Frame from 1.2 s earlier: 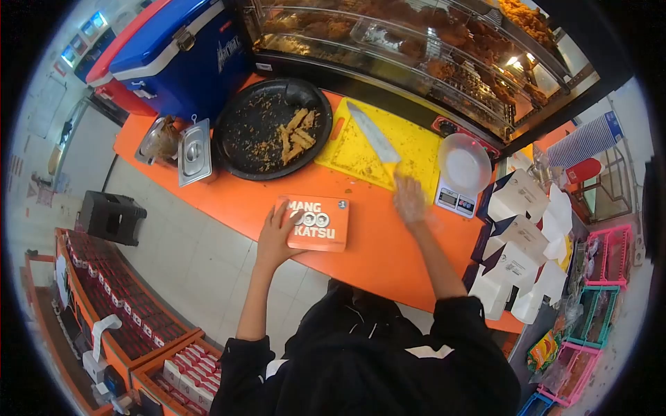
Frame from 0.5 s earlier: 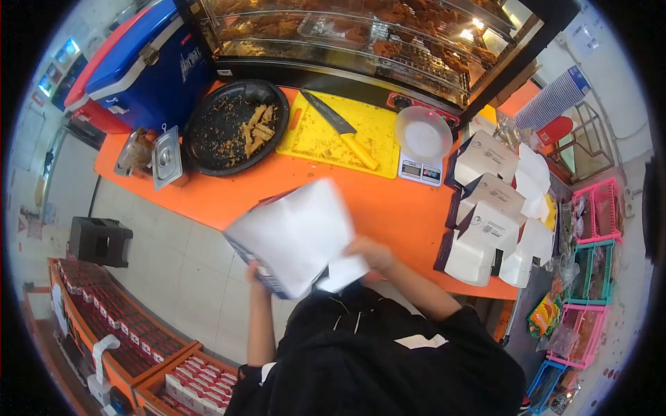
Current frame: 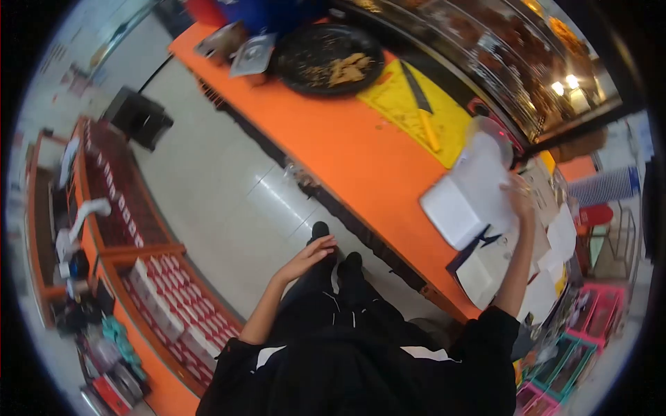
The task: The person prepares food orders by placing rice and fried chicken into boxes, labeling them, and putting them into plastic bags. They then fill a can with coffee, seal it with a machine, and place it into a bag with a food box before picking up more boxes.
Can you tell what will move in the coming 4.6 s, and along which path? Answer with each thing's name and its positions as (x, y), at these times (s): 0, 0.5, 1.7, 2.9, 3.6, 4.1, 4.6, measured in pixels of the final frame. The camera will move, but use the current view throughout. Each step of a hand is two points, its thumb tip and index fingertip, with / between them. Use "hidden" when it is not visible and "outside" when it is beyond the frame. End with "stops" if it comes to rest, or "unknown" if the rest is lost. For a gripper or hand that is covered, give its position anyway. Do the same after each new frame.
orange and navy Mang Katsu box: (468, 198) (475, 188) (467, 177) stops
large orange and white food box: hidden hidden (406, 244) (348, 324) (329, 338) (301, 235) (169, 54)
small white food box with green and yellow sides: hidden hidden hidden (344, 258) (320, 260) (210, 186) (139, 105)
left hand: (327, 253)/(333, 236) (217, 245)/(220, 234) (385, 207)/(388, 200) (330, 250)/(333, 246) (288, 256)/(290, 257) (182, 219)/(189, 219) (137, 134)/(141, 129)
right hand: (501, 187)/(506, 175) (451, 152)/(461, 138) (390, 251)/(391, 254) (321, 311)/(322, 311) (306, 327)/(307, 319) (293, 253)/(304, 250) (174, 73)/(180, 72)

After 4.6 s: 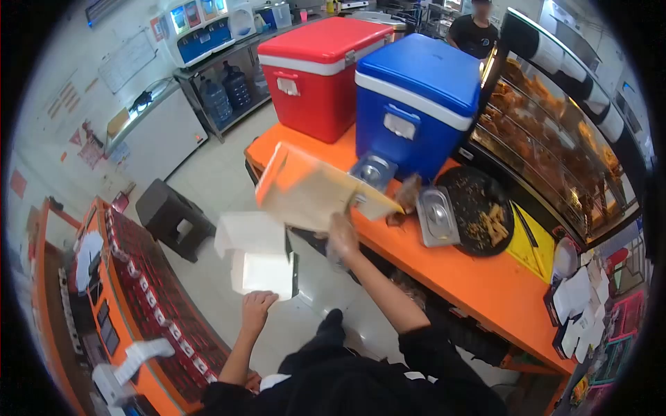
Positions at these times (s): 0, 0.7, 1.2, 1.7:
large orange and white food box: (317, 192) (325, 130) stops
small white food box with green and yellow sides: (258, 257) (275, 182) (301, 160) (300, 160)
left hand: (270, 303)/(276, 297) (263, 197)/(268, 202) (281, 187)/(288, 190) (285, 181)/(271, 171)
right hand: (328, 223)/(333, 221) (342, 194)/(356, 179) (403, 267)/(420, 257) (420, 286)/(436, 276)

